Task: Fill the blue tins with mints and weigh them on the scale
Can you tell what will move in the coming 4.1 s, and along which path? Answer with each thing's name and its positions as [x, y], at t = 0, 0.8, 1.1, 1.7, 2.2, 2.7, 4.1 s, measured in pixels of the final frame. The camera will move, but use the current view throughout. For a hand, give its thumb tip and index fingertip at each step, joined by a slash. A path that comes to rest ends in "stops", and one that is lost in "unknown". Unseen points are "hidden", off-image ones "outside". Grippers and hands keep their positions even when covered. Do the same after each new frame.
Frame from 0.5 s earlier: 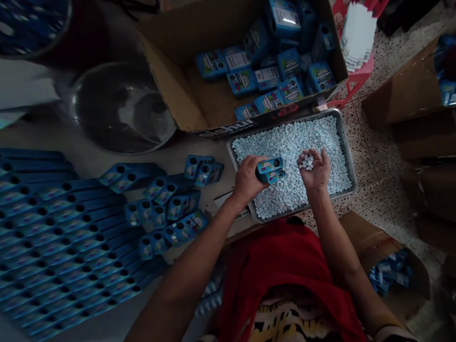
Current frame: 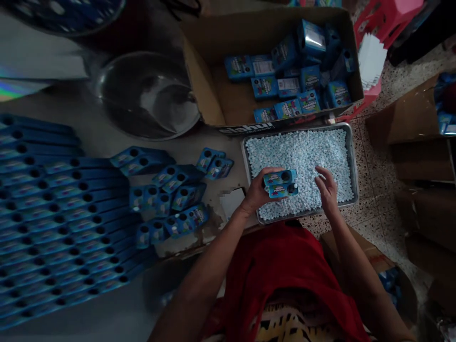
pair of blue tins: [281, 183] [255, 183] [251, 189] [266, 178] [278, 180] hidden hidden
blue tin: [239, 66] [239, 66] [239, 66] [239, 66] [239, 66] [239, 66] [222, 81]
blue tin: [284, 52] [284, 52] [284, 52] [284, 52] [284, 52] [284, 52] [269, 59]
left hand: [287, 198]/[278, 172] [257, 194]/[252, 176] [258, 202]/[250, 178] [269, 192]/[259, 172] [276, 195]/[272, 174] unknown
right hand: [316, 177]/[314, 171] [303, 161]/[300, 168] [300, 163]/[305, 170] [280, 175]/[280, 178] [291, 167]/[292, 171] [288, 177]/[292, 177] [264, 69]/[274, 72]

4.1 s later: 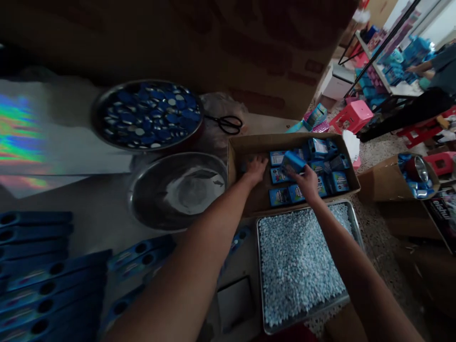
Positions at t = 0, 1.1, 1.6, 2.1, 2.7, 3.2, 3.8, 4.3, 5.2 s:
blue tin: [247, 167] [301, 274] [315, 293] [305, 323] [309, 300] [308, 299] [277, 282] [298, 281] [305, 274]
blue tin: [294, 163] [319, 260] [318, 283] [318, 307] [316, 277] [308, 279] [280, 265] [295, 268] [304, 262]
left hand: [267, 177]/[269, 162] [313, 297]/[296, 249] [312, 331]/[314, 263] [310, 333]/[310, 277] [319, 296]/[300, 276] [316, 299]/[301, 277] [283, 286]/[272, 263] [305, 291]/[285, 268] [307, 277]/[298, 253]
right hand: [289, 170]/[295, 169] [317, 249]/[320, 264] unknown

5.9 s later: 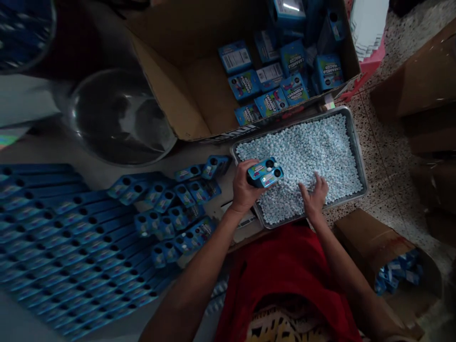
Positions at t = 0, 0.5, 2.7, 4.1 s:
blue tin: [269, 178] [264, 181] [275, 189] [273, 191]
blue tin: [261, 168] [258, 172] [270, 179] [265, 182]
left hand: [275, 182]/[258, 164] [269, 184]/[255, 167] [282, 194]/[267, 175] [276, 195]/[260, 177]
right hand: [303, 181]/[315, 173] [310, 162]/[297, 167] unknown

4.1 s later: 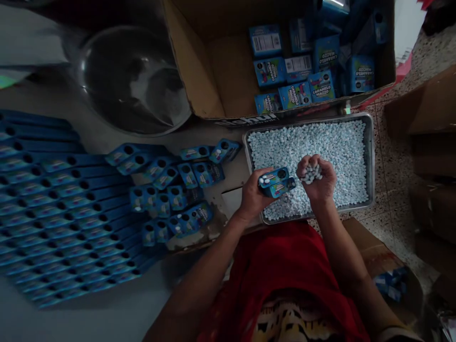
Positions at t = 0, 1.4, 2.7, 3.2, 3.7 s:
blue tin: [281, 188] [278, 190] [285, 180] [289, 178] [283, 168]
blue tin: [274, 178] [272, 178] [277, 169] [282, 168] [276, 157]
left hand: [283, 193]/[270, 172] [289, 201]/[271, 172] [292, 185]/[272, 165] [295, 182]/[278, 165] [292, 174]/[271, 156]
right hand: [317, 156]/[311, 167] [288, 192]/[280, 172] [339, 160]/[324, 174] [352, 165]/[332, 174] [340, 167]/[340, 170]

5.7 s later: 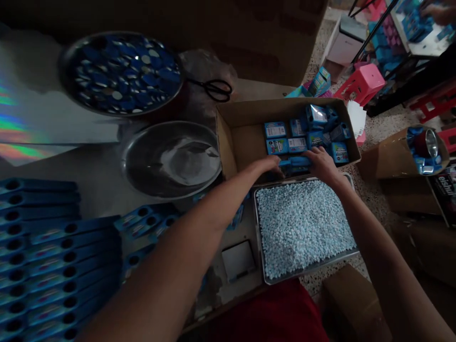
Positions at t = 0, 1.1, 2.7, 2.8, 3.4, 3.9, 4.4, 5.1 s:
pair of blue tins: [294, 164] [318, 255] [303, 233] [302, 231] [302, 233] [285, 234] [289, 234] [289, 227]
right hand: [311, 168]/[300, 159] [312, 260]/[314, 241] [342, 218]/[335, 222] [345, 219]/[331, 221] [339, 229]/[323, 239] [329, 232]/[328, 226] [326, 215]/[309, 219] [331, 223]/[312, 223]

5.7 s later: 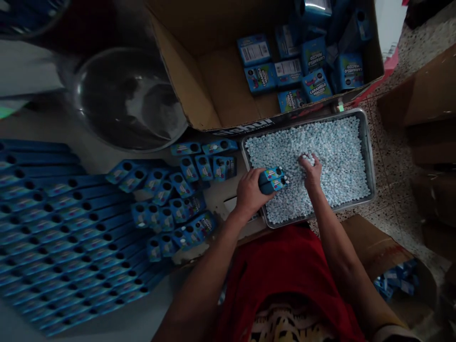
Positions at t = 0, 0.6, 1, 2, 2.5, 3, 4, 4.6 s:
pair of blue tins: [272, 180] [287, 182] [288, 181] [239, 197] [267, 182] [290, 179] [214, 179] hidden
left hand: [273, 190]/[266, 172] [293, 194]/[279, 171] [292, 193]/[281, 171] [248, 205]/[229, 187] [269, 193]/[259, 173] [290, 194]/[280, 170] [231, 184]/[200, 184] [275, 67]/[261, 37]
right hand: [298, 156]/[300, 156] [345, 163]/[315, 166] [309, 187]/[304, 166] [263, 189]/[255, 163] [308, 159]/[306, 167] [336, 132]/[321, 151] [311, 168]/[317, 156] [309, 117]/[304, 114]

